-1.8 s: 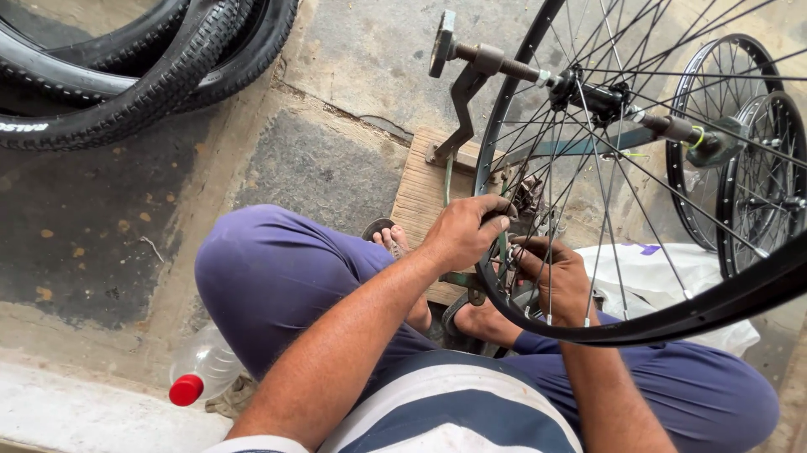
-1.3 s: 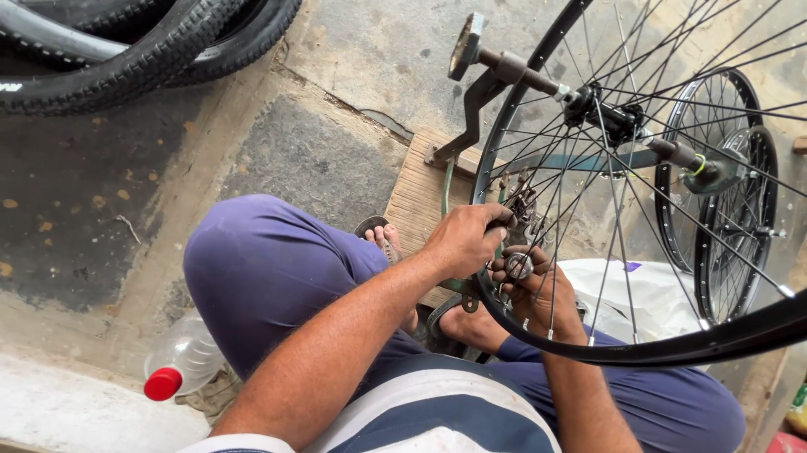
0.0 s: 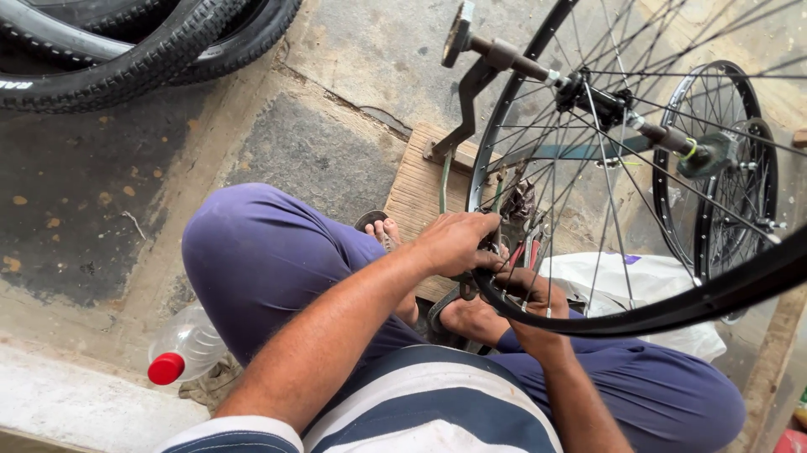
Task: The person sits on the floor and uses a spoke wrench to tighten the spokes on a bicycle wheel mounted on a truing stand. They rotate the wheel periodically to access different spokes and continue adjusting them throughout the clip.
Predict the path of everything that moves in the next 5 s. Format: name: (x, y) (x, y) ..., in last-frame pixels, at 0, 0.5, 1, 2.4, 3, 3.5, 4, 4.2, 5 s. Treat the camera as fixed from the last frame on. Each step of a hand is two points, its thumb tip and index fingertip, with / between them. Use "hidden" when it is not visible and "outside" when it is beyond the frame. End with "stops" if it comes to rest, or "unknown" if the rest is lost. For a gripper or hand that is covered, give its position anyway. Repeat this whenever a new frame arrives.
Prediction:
small round metal spoke wrench: (494, 255) (504, 261) (514, 270) (504, 273) (528, 290) (488, 254) (496, 257) (492, 264) (497, 255)
left hand: (503, 264)/(494, 231) (503, 268)/(506, 248) (516, 290)/(520, 272) (515, 290)/(505, 268) (525, 301)/(551, 285) (517, 219)/(505, 188) (520, 235)/(509, 188) stops
right hand: (495, 294)/(500, 279) (502, 310)/(506, 294) (535, 327)/(534, 313) (543, 328)/(546, 310) (595, 344)/(590, 341) (493, 260)/(486, 241) (504, 252)/(504, 231) (496, 262)/(495, 241) (476, 246)/(495, 238)

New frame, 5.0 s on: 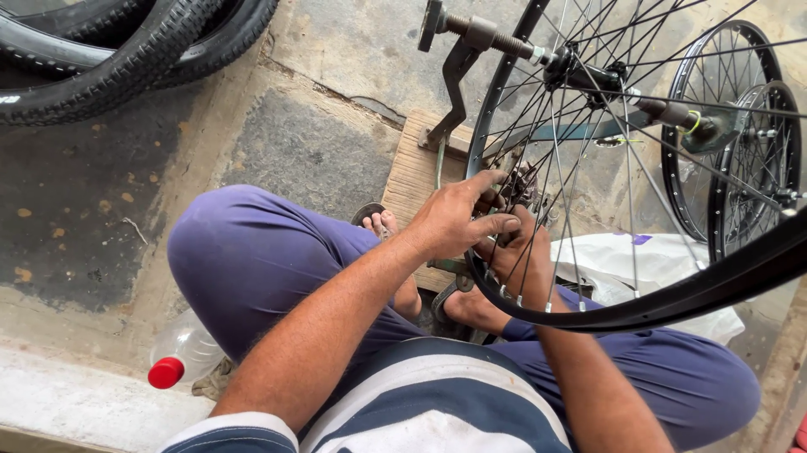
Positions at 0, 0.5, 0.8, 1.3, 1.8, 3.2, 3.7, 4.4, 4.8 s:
black spoked bicycle wheel: (589, 78) (586, 77) (574, 80) (646, 77) (564, 82) (584, 81) stops
small round metal spoke wrench: (494, 244) (515, 281) (472, 245) (498, 213) (509, 239) (490, 247) (494, 263) (483, 235) (496, 253)
left hand: (517, 225)/(501, 175) (537, 237)/(520, 203) (506, 222)/(492, 173) (591, 333)/(573, 293) (462, 303)/(473, 275) (502, 207)/(497, 189) (486, 252)/(490, 230) (496, 202)/(490, 180) (517, 223)/(501, 177)
right hand: (472, 236)/(492, 226) (533, 287)/(510, 240) (472, 249)/(475, 226) (504, 218)/(511, 200) (516, 247)/(527, 232) (498, 242)/(494, 222) (503, 261)/(509, 236) (486, 230)/(478, 221) (509, 249)/(502, 238)

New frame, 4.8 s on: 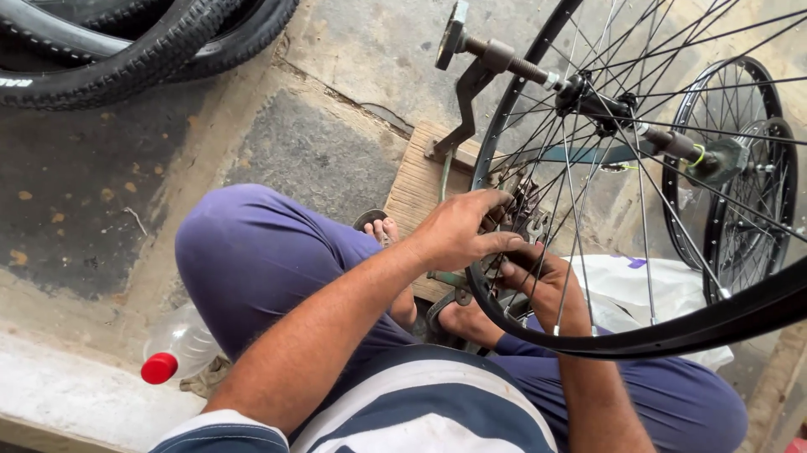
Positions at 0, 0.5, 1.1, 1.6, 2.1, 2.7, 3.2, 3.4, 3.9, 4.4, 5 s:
small round metal spoke wrench: (496, 268) (489, 269) (503, 291) (497, 282) (491, 264) (493, 256) (520, 260) (494, 263) (490, 267) (506, 274) (476, 235)
left hand: (519, 241)/(505, 195) (518, 241)/(502, 196) (533, 253)/(518, 209) (522, 223)/(496, 166) (525, 241)/(502, 179) (523, 238)/(502, 179) (504, 226)/(502, 209) (502, 229)/(506, 217) (501, 248)/(506, 237) (497, 286)/(500, 264) (517, 226)/(508, 217)
right hand: (509, 266)/(503, 253) (498, 273)/(490, 257) (522, 297)/(508, 256) (504, 281)/(497, 261) (497, 263)/(497, 250) (483, 247)/(491, 255) (519, 264)/(521, 244) (498, 264)/(498, 246) (497, 269)/(501, 255) (521, 278)/(522, 266) (474, 245)/(471, 233)

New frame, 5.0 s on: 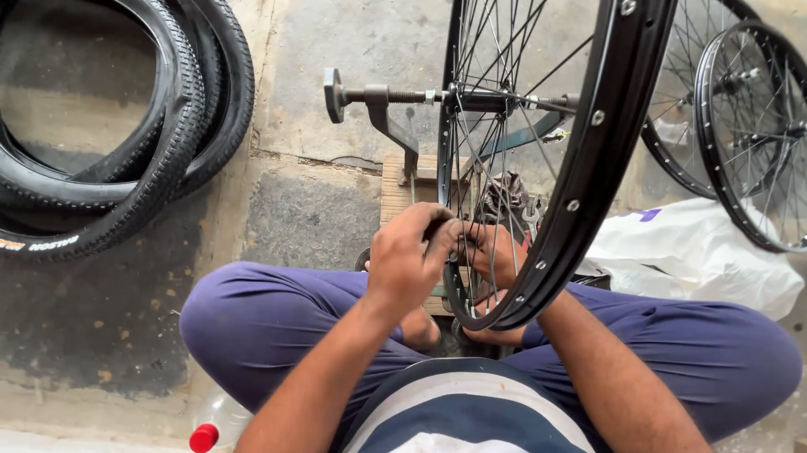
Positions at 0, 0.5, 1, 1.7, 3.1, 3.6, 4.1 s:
black spoked bicycle wheel: (483, 101) (484, 100) (483, 101) (485, 100) (502, 91) stops
small round metal spoke wrench: (459, 242) (495, 233) (498, 241) (496, 241) (482, 264) (471, 263) (475, 257)
left hand: (456, 226)/(449, 220) (456, 317)/(460, 297) (452, 316)/(455, 292) (466, 336)/(462, 310) (475, 273)/(467, 250) (470, 234)/(448, 188) (474, 236)/(457, 196)
right hand: (459, 251)/(454, 241) (503, 226)/(500, 214) (504, 238)/(503, 227) (504, 239)/(501, 230) (493, 261)/(486, 249) (475, 251)/(472, 246) (477, 248)/(475, 239)

